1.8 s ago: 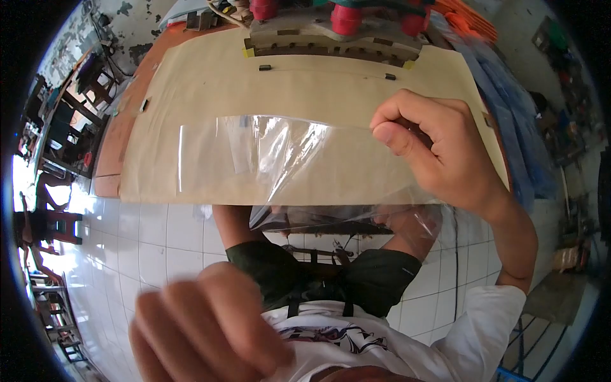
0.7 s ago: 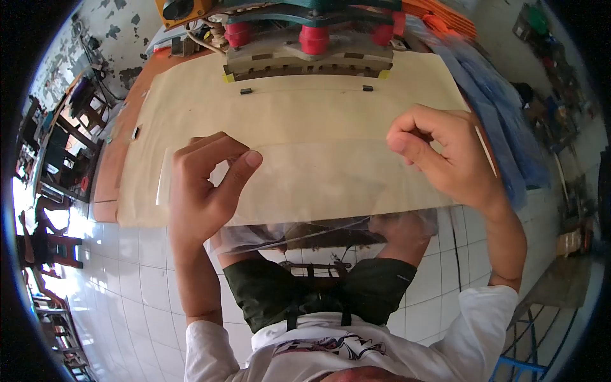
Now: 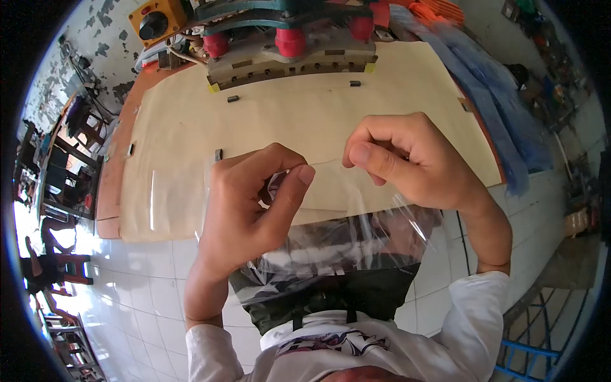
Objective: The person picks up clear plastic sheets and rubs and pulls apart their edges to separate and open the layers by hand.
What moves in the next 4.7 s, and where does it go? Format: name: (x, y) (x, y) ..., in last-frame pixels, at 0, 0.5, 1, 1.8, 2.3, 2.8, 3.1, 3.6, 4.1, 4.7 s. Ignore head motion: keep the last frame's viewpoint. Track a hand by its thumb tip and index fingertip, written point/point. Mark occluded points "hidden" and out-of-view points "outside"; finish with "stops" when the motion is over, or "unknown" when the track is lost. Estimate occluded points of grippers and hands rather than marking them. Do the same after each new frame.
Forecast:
clear plastic sheet: (327, 218) (325, 218) (329, 224) (330, 236) (326, 230) (325, 236) (319, 217) (319, 189) (323, 174) (323, 156)
left hand: (302, 173)/(295, 177) (307, 177)/(305, 173) (310, 202)/(311, 198) (313, 200)/(312, 200) (313, 201)/(311, 195) (326, 217)/(322, 213) (298, 203)/(295, 203) (270, 159)/(267, 160) (308, 119)/(305, 120) (299, 114)/(301, 121)
right hand: (353, 155)/(357, 169) (357, 180)/(357, 174) (363, 192)/(354, 181) (354, 229)/(350, 215) (355, 219)/(332, 200) (355, 221)/(358, 209) (382, 190)/(387, 187) (407, 129)/(412, 128) (321, 114)/(322, 112) (336, 101)/(342, 116)

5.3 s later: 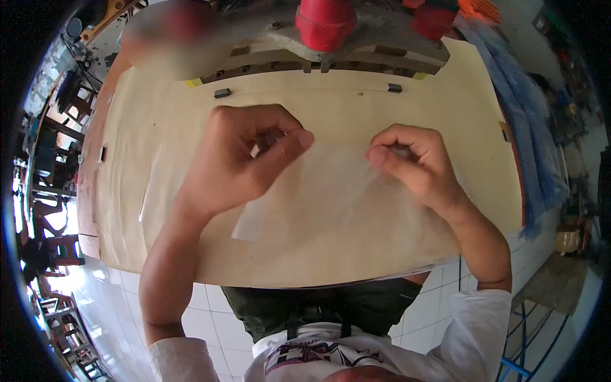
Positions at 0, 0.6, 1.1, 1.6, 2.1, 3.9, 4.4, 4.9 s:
clear plastic sheet: (339, 212) (331, 206) (323, 204) (325, 203) stops
left hand: (298, 141)/(291, 150) (265, 139)/(281, 144) (263, 132)/(269, 132) (270, 128)/(266, 129) (279, 122)/(271, 113) (268, 115)/(272, 109) (263, 108)/(265, 98) (259, 109)/(264, 99)
right hand: (371, 157)/(370, 159) (395, 135)/(391, 139) (396, 135)/(391, 140) (399, 131)/(395, 137) stops

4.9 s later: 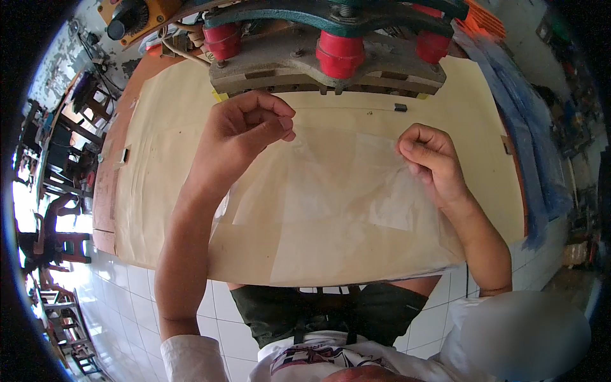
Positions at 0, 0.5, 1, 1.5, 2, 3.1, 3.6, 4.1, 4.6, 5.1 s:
left hand: (284, 124)/(288, 116) (291, 134)/(293, 135) stops

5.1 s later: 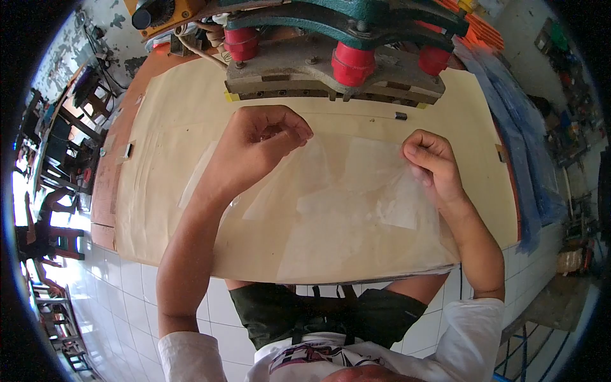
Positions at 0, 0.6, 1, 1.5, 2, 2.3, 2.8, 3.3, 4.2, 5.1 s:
clear plastic sheet: (342, 206) (340, 206) (341, 207) (337, 207) (342, 221) (345, 228) (380, 262) (377, 264) (410, 287) (388, 201)
left hand: (300, 136)/(304, 136) (297, 139)/(303, 136) (299, 137)/(303, 135) (296, 136)/(303, 135) (321, 161)/(314, 159) (290, 138)/(286, 140) (231, 164)/(225, 166) (221, 163)/(216, 168) (449, 198)/(433, 159) (415, 68)/(389, 73)
right hand: (407, 147)/(404, 155) (406, 147)/(403, 153) (406, 148)/(404, 155) (405, 147)/(403, 153) (390, 162)/(389, 167) (407, 169)/(404, 174) (497, 205)/(489, 207) (501, 194)/(491, 194) (491, 186)/(471, 172) (464, 87)/(465, 75)

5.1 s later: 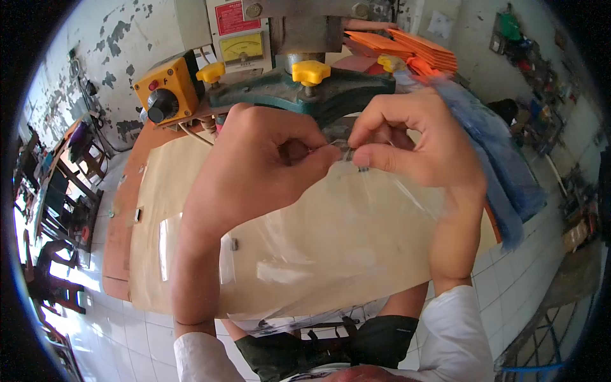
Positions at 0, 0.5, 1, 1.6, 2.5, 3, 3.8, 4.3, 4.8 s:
clear plastic sheet: (325, 234) (323, 235) (328, 238) (333, 240) stops
left hand: (329, 153)/(317, 159) (332, 157)/(314, 164) (345, 174)/(345, 162) (345, 178)/(345, 170) (344, 172)/(349, 163) (343, 175)/(350, 168) (346, 176)/(340, 175) (350, 167)/(342, 172) (349, 178)/(342, 174)
right hand: (359, 156)/(362, 147) (363, 152)/(365, 141) (358, 152)/(372, 140) (360, 158)/(373, 147) (360, 151)/(371, 139) (366, 157)/(363, 148) (353, 144)/(360, 142) (343, 148)/(363, 140) (368, 130)/(378, 127)

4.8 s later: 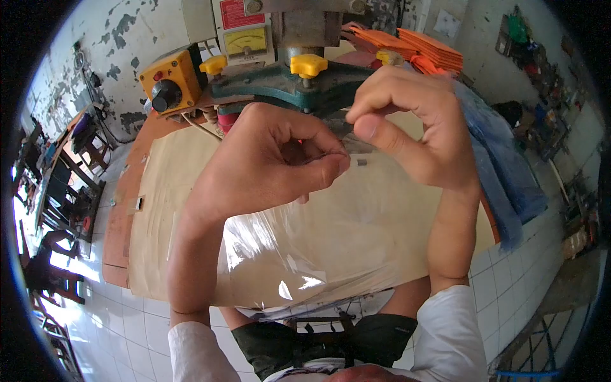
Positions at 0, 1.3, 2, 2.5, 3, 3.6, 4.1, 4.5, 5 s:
clear plastic sheet: (325, 231) (326, 235) (327, 233) (338, 231) (349, 229) (348, 228) (335, 234) (329, 231) (329, 231)
left hand: (342, 167)/(335, 164) (342, 177)/(344, 173) (337, 187)/(339, 181) (336, 182)/(337, 175) (303, 172)/(306, 169) (282, 185)/(283, 180) (326, 188)/(327, 179) (327, 173)/(321, 175) (329, 169)/(323, 169)
right hand: (360, 119)/(371, 118) (365, 144)/(355, 119) (392, 133)/(373, 133) (395, 120)/(373, 136) (412, 164)/(392, 131) (426, 156)/(410, 129) (377, 161)/(359, 135) (375, 159)/(363, 133) (375, 146)/(373, 140)

